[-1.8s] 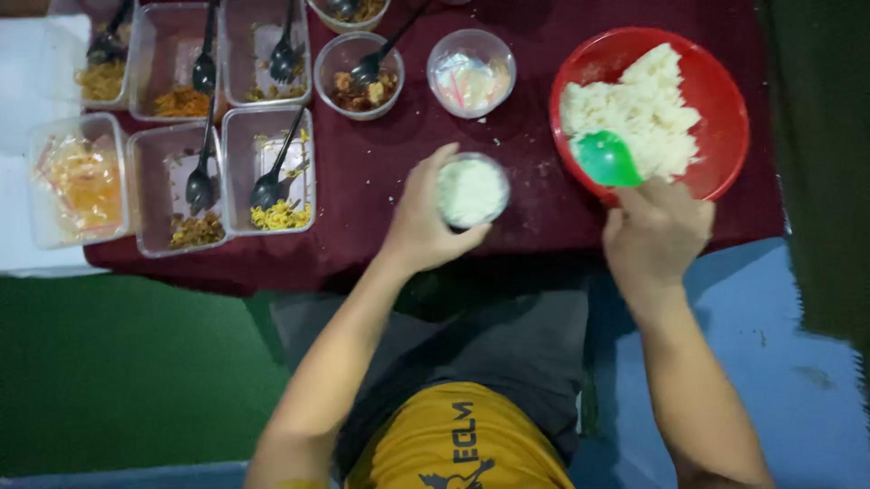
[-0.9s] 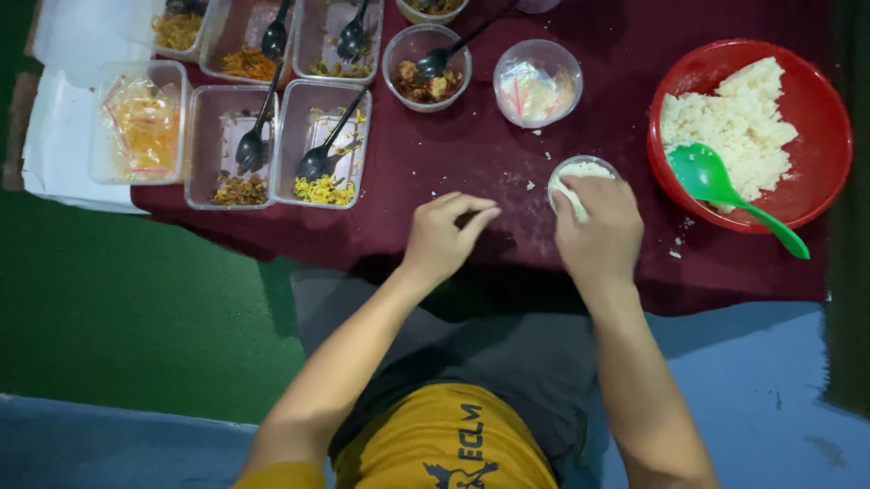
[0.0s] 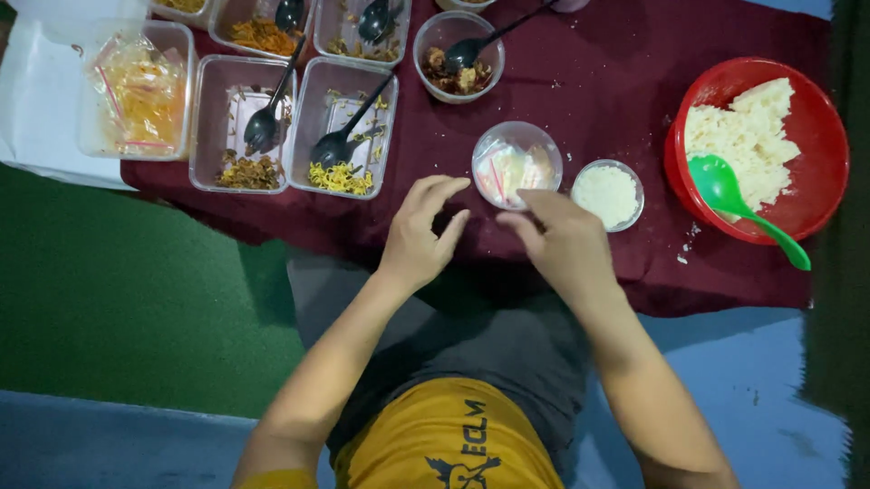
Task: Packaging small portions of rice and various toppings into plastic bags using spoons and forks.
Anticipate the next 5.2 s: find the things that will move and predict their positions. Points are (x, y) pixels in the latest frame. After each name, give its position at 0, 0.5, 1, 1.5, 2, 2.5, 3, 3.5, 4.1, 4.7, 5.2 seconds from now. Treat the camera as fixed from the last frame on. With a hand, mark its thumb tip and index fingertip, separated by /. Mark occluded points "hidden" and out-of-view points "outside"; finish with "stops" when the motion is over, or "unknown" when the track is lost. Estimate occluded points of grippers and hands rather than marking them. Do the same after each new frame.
round clear tub of empty zip bags: (517, 166) (510, 161) (527, 158) (593, 99) stops
small clear zip bag: hidden hidden hidden (543, 176) (465, 237) (485, 190) (526, 156) (551, 143) (566, 80) (562, 220) (525, 233)
round clear tub of brown shredded topping: (465, 3) (465, 3) (465, 3) (465, 3) (465, 3) (465, 3) (465, 3) (465, 3) outside (465, 158) (499, 185)
black plastic spork: hidden hidden hidden hidden hidden hidden outside outside outside (487, 166) (519, 186)
left hand: (464, 209)/(466, 181) (474, 215)/(483, 182) (495, 201)/(503, 185) (495, 154)/(516, 176) (446, 220)/(444, 216) (235, 169)/(225, 192) (261, 164)/(253, 183) outside outside (426, 156)/(432, 146) (465, 185)/(447, 157)
right hand: (505, 211)/(516, 193) (537, 154)/(537, 154) (570, 149)/(570, 145) (566, 177)/(566, 173) (480, 237)/(479, 229) (499, 195)/(501, 197) (537, 171)/(535, 169) (563, 142)/(564, 134) (563, 104)/(564, 98) (565, 245)/(573, 229) (537, 256)/(543, 240)

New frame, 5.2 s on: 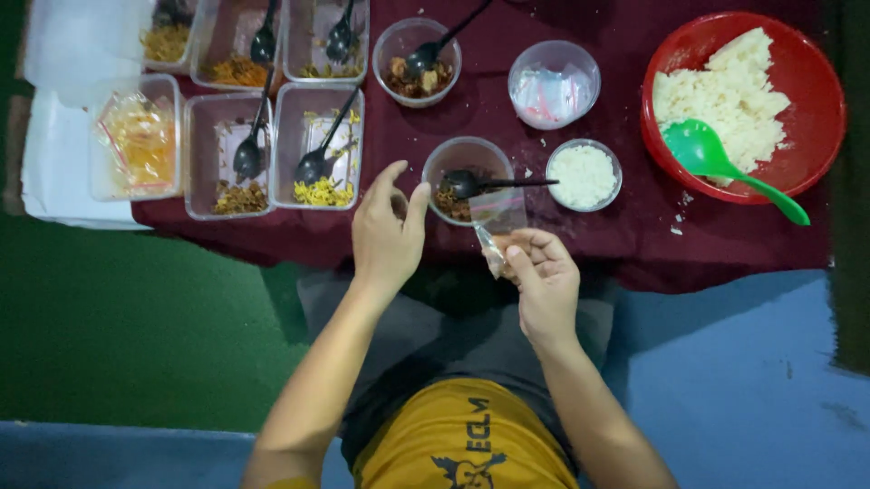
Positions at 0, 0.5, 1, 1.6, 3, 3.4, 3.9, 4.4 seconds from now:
small clear zip bag: (499, 227) (482, 213) (477, 237) (471, 272) (450, 236) (433, 159) (440, 153) (444, 154)
black plastic spork: (489, 183) (489, 183) (489, 183) (489, 183) (489, 183) (502, 176) (509, 180) (507, 188)
left hand: (423, 188)/(405, 164) (455, 223)/(457, 217) (473, 278)/(472, 277) (459, 269)/(463, 274) (433, 241)/(435, 237) (415, 171)/(411, 168) (433, 173)/(426, 170) (434, 172)/(430, 172)
right hand: (512, 248)/(518, 232) (522, 235)/(544, 236) (481, 266)/(486, 258) (476, 270)/(475, 268) (527, 206)/(552, 183) (504, 174)/(503, 172) (519, 170)/(518, 167) (526, 166)/(521, 174)

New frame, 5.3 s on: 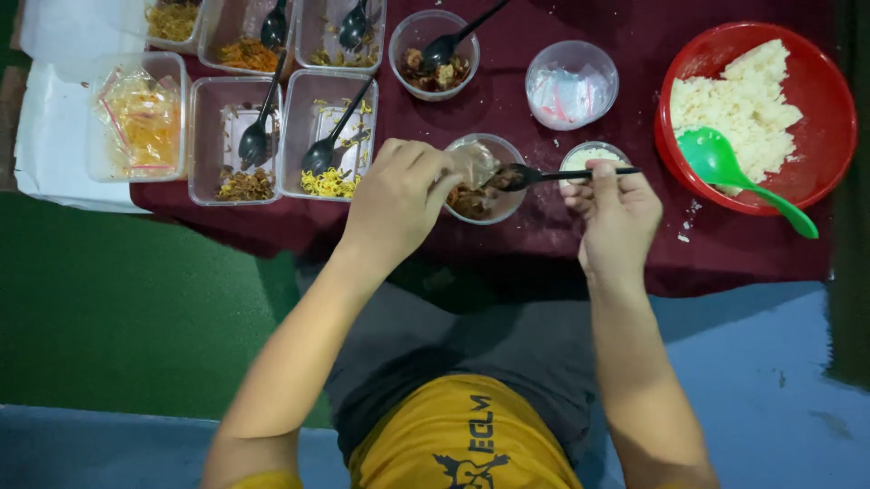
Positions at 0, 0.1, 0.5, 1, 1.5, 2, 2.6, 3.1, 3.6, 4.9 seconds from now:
small clear zip bag: (472, 163) (472, 160) (478, 189) (476, 179) (476, 191) (482, 193) (470, 167) (454, 181) (461, 179) (475, 187)
black plastic spork: (551, 175) (567, 171) (559, 155) (524, 139) (512, 152) (509, 164) (535, 143) (504, 184) (521, 186) (514, 158)
left hand: (458, 176)/(448, 170) (458, 173)/(450, 173) (470, 177)/(473, 175) (465, 182)/(461, 182) (466, 179)/(464, 177) (479, 174)/(476, 178) (450, 157)/(451, 165) (442, 182)/(448, 178) (449, 182)/(451, 176) (467, 182)/(464, 182)
right hand: (603, 167)/(589, 165) (622, 161)/(608, 160) (609, 133)/(593, 136) (546, 117)/(544, 118) (530, 138)/(525, 134) (509, 162)/(500, 154) (561, 129)/(558, 127) (517, 190)/(514, 184) (544, 175)/(534, 179) (524, 147)/(520, 143)

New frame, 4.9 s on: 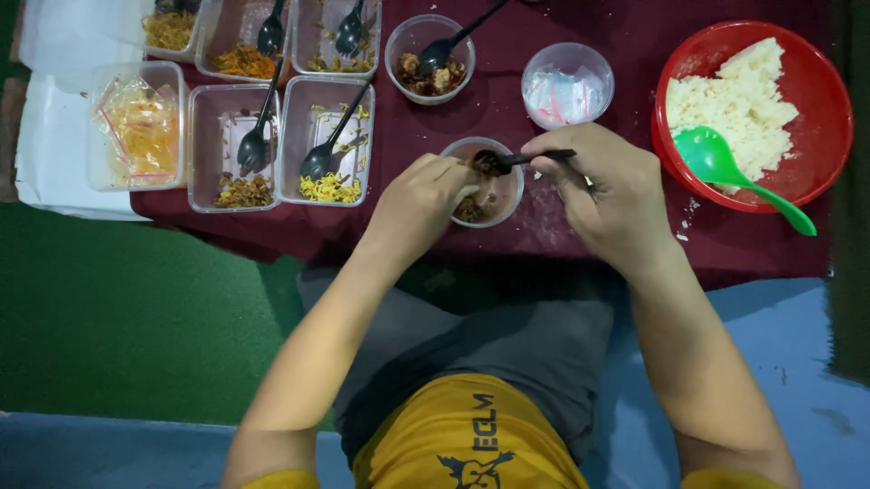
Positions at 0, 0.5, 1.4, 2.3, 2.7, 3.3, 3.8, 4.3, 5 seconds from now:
small clear zip bag: (477, 189) (479, 190) (452, 176) (470, 186) (470, 189) (465, 179) (461, 179) (473, 265) (475, 277)
black plastic spork: (517, 159) (519, 160) (511, 180) (527, 165) (526, 162) (553, 161) (503, 199) stops
left hand: (469, 184)/(466, 183) (471, 180)/(467, 180) (442, 178)/(446, 174) (464, 181)/(467, 177) (460, 180)/(451, 190) (466, 168)/(457, 170) (472, 174)/(464, 170) (484, 275)/(479, 244) (474, 280)/(477, 278)
right hand: (526, 148)/(522, 144) (526, 156)/(528, 150) (539, 169)/(526, 169) (554, 156)/(546, 152) (542, 152)/(536, 146) (591, 139)/(578, 150) (541, 211)/(589, 182) (487, 269)/(491, 264) (477, 277)/(480, 277)

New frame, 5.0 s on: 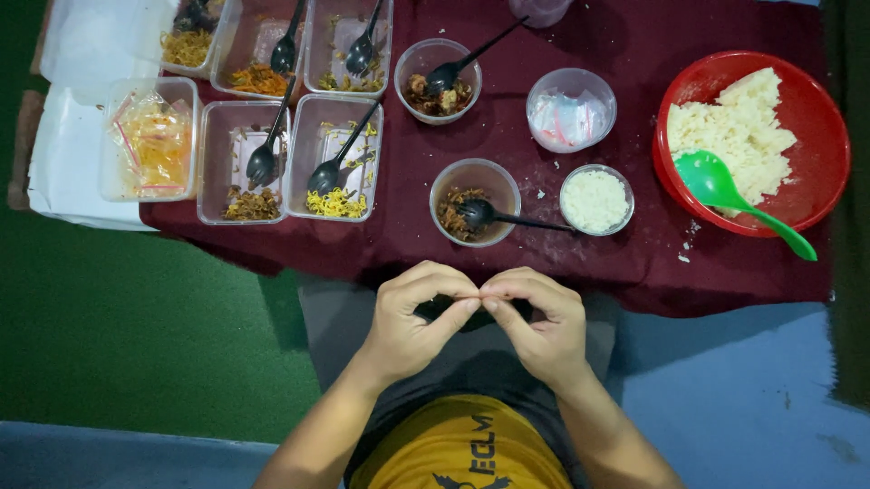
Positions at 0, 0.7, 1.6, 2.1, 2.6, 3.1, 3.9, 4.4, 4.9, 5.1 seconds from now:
small clear zip bag: (480, 295) (486, 299) (537, 272) (539, 251) (481, 245) (430, 204) (436, 209) (429, 199) (418, 199) (418, 198)
round clear tub of brown shredded topping: (474, 202) (474, 202) (478, 189) (491, 140) (497, 140) (497, 140) (494, 141) (485, 82) outside outside
black plastic spork: (506, 219) (506, 219) (509, 199) (524, 138) (530, 140) (530, 140) (526, 141) (523, 79) outside outside
left hand: (478, 298)/(481, 296) (485, 299)/(483, 299) (442, 182)/(445, 179) (455, 149)/(440, 139) (491, 270)/(489, 242) (440, 224)/(408, 182) (437, 167)/(425, 132) (445, 199)/(423, 173) (435, 197)/(417, 182) (434, 195)/(417, 184)
right hand: (482, 295)/(484, 295) (491, 300)/(494, 298) (560, 271)/(556, 267) (565, 246)/(557, 240) (507, 235)/(497, 229) (541, 244)/(543, 233) (514, 163)/(528, 154) (529, 108)/(532, 95) outside/(451, 6) (473, 6)/(459, 1)

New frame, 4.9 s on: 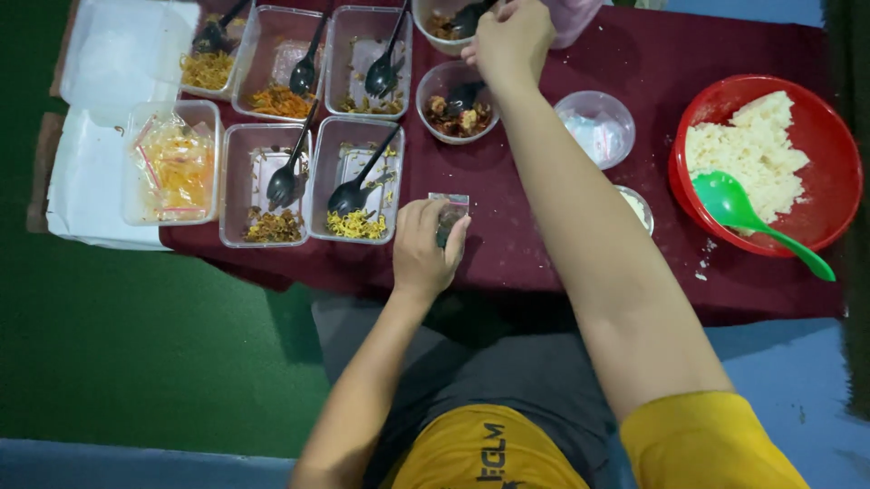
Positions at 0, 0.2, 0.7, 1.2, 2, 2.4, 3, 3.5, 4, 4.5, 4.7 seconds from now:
small clear zip bag: (447, 220) (447, 219) (446, 219) (446, 224) (446, 224) (445, 225) (477, 228) (599, 266) (614, 210) (534, 161) (524, 167)
round clear tub of brown shredded topping: (451, 18) (456, 24) (470, 43) stops
black plastic spork: (473, 14) (474, 22) (482, 40) (482, 40) (482, 40) (482, 40) (482, 40) (482, 40) (482, 40) (482, 40) hidden
rectangular clear container of orange shredded topping: (280, 65) (280, 65) (280, 65) (280, 65) (280, 65) (279, 73) (244, 74) (459, 207) (493, 237) stops
left hand: (465, 219)/(447, 204) (465, 218)/(448, 206) (460, 222)/(449, 214) (281, 119)/(284, 114) (232, 101)/(230, 87) (222, 92)/(223, 85) (175, 79)/(171, 81) (381, 193)/(399, 184) (445, 199)/(453, 186) (440, 236)/(426, 207) (434, 243)/(427, 213)
right hand: (493, 19)/(480, 33) (499, 30)/(486, 25) (482, 47)/(475, 64) (475, 212)/(473, 213) (444, 239)/(472, 221) (443, 234)/(459, 234) (484, 235)/(488, 235) (606, 274)/(618, 271) (616, 220)/(631, 216) (548, 167)/(557, 160) (592, 183)/(603, 167)

